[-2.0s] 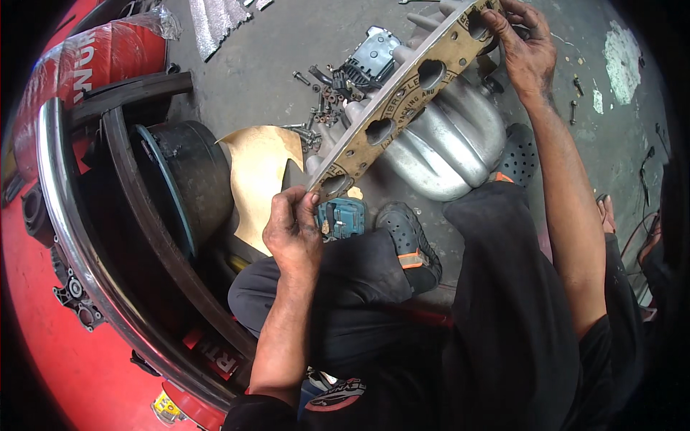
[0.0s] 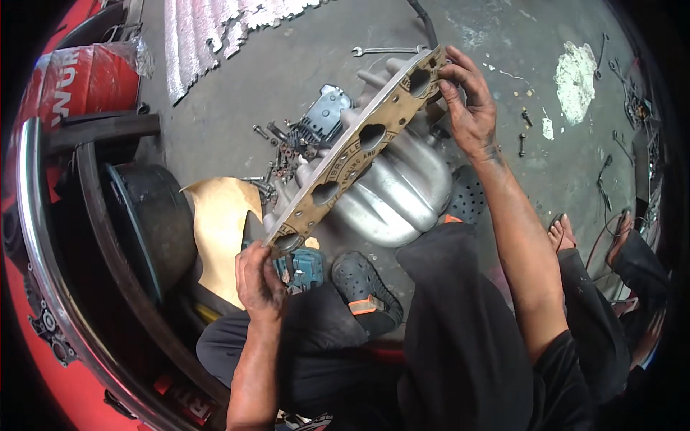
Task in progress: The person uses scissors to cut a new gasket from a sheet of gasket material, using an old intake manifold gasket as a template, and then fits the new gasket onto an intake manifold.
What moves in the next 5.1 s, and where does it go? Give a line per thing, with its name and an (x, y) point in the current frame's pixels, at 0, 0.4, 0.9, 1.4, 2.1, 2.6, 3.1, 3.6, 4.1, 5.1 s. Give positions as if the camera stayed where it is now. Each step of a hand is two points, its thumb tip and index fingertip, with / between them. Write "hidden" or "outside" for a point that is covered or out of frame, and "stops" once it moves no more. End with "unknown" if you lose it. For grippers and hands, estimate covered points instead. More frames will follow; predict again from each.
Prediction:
tan paper gasket with four ports: (348, 164) (346, 162) (329, 152) (301, 136) (333, 119) (348, 112) (331, 119) (326, 122) (318, 125) (317, 133)
silver aluminium intake manifold: (383, 185) (380, 184) (374, 182) (356, 172) (381, 175) (388, 174) (357, 202) (356, 201) (353, 201) (340, 203)
left hand: (272, 257)/(264, 244) (259, 254)/(256, 242) (240, 237)/(245, 229) (215, 212)/(225, 207) (224, 198)/(227, 195) (227, 192)/(230, 189) (232, 196)/(233, 190) (278, 215)/(235, 176) (262, 224)/(237, 209) (265, 213)/(215, 179)
right hand: (438, 85)/(441, 69) (436, 74)/(442, 52) (426, 61)/(432, 39) (410, 50)/(434, 41) (444, 42)/(454, 46) (460, 49)/(476, 51) (320, 178)/(299, 125) (315, 171)/(293, 126) (311, 170)/(286, 131) (308, 175)/(276, 145)

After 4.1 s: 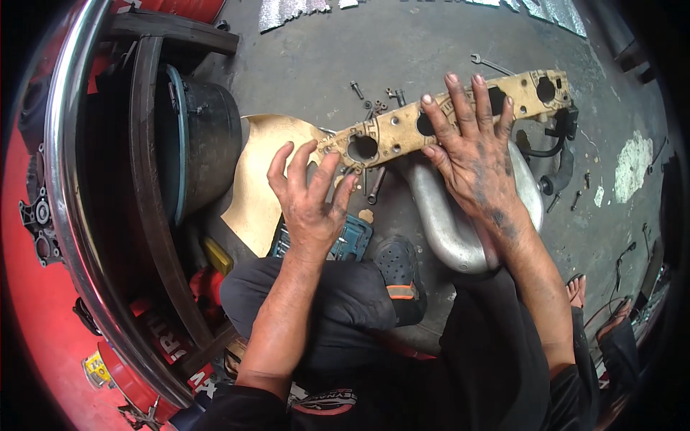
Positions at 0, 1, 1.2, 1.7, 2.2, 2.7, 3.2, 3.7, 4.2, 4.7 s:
tan paper gasket with four ports: (453, 112) (442, 117) (469, 105) (465, 112) (453, 109) (439, 126) (434, 121) (438, 121) (437, 121) (432, 120)
silver aluminium intake manifold: (442, 192) (426, 189) (444, 174) (443, 191) (436, 189) (447, 189) stops
left hand: (348, 180)/(336, 155) (347, 170)/(315, 116) (369, 152)/(341, 67) (355, 127)/(363, 69) (340, 162)/(334, 110) (342, 161)/(325, 107) (342, 157)/(332, 110) (349, 163)/(319, 104) (362, 187)/(357, 141) (360, 185)/(351, 140)
right hand: (429, 149)/(422, 103) (413, 151)/(400, 111) (449, 136)/(450, 91) (440, 142)/(439, 94) (440, 159)/(438, 110) (562, 126)/(575, 111) (569, 115)/(571, 121) (567, 116)/(572, 117) (569, 120)/(573, 119) (566, 121)/(567, 117)

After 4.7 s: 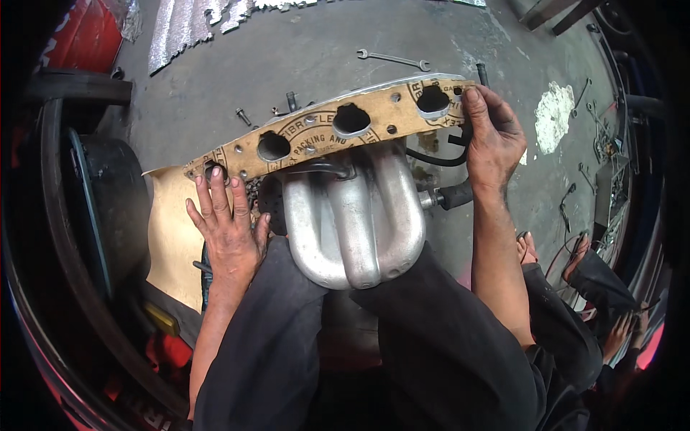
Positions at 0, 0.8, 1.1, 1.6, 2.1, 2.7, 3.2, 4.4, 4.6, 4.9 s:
right hand: (468, 91)/(468, 87) (397, 151)/(399, 113) (403, 153)/(403, 118) (410, 153)/(411, 119) (414, 152)/(416, 119) (408, 155)/(409, 124) (402, 150)/(408, 124) (417, 152)/(416, 132) (421, 148)/(423, 129) (418, 144)/(421, 124)

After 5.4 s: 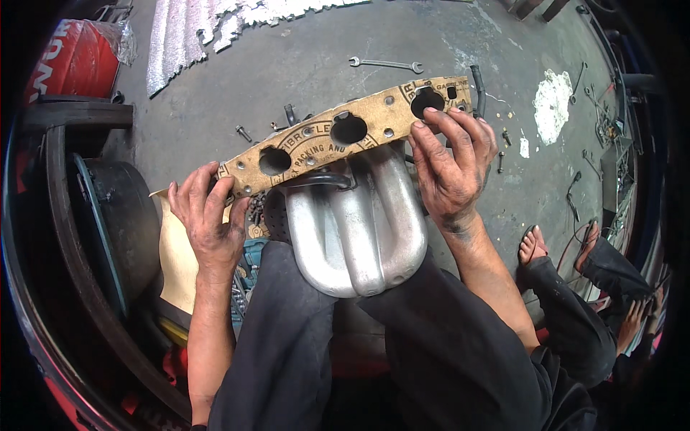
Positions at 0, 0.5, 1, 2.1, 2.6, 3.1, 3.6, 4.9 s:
right hand: (415, 146)/(414, 126) (407, 146)/(415, 130) (412, 147)/(418, 132) (408, 151)/(416, 134) (430, 140)/(442, 122) (433, 139)/(446, 123) (421, 135)/(446, 126) (425, 132)/(447, 107)

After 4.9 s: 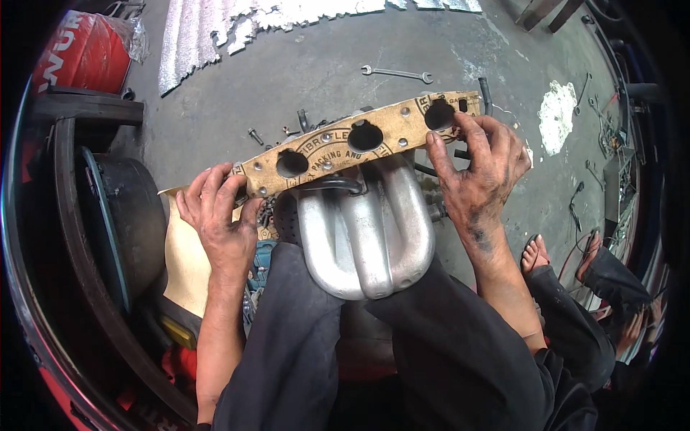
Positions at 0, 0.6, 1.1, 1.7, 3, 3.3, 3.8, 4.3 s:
left hand: (257, 204)/(242, 182) (260, 201)/(235, 165) (267, 203)/(209, 173) (230, 193)/(214, 186) (278, 204)/(232, 166) (277, 202)/(242, 165) unknown
right hand: (437, 141)/(459, 118) (444, 140)/(465, 116) (448, 134)/(467, 110) (449, 134)/(466, 109) (446, 137)/(467, 114) (437, 141)/(458, 119) (455, 133)/(464, 121) (446, 131)/(490, 87)

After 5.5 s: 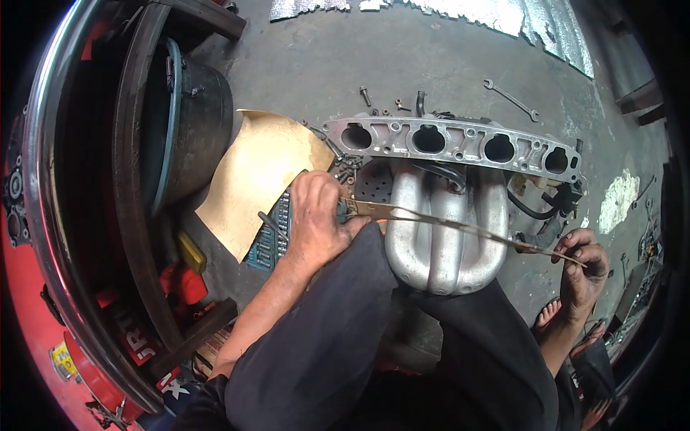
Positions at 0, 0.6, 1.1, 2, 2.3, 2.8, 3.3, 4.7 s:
tan paper gasket with four ports: (464, 227) (468, 202) (463, 203) (463, 197) (469, 179) (467, 146) stops
left hand: (356, 217)/(345, 193) (343, 195)/(338, 188) (337, 192)/(335, 186) (334, 183)/(332, 176) (329, 157)/(328, 152) (324, 124)/(318, 123) (326, 124)/(320, 125) (321, 123)/(321, 124)
right hand: (568, 272)/(574, 258) (583, 224)/(583, 217) (581, 220)/(579, 215) (578, 220)/(578, 215) (589, 208)/(586, 201) (585, 179)/(584, 179) (584, 172)/(585, 171) (569, 190)/(577, 175)

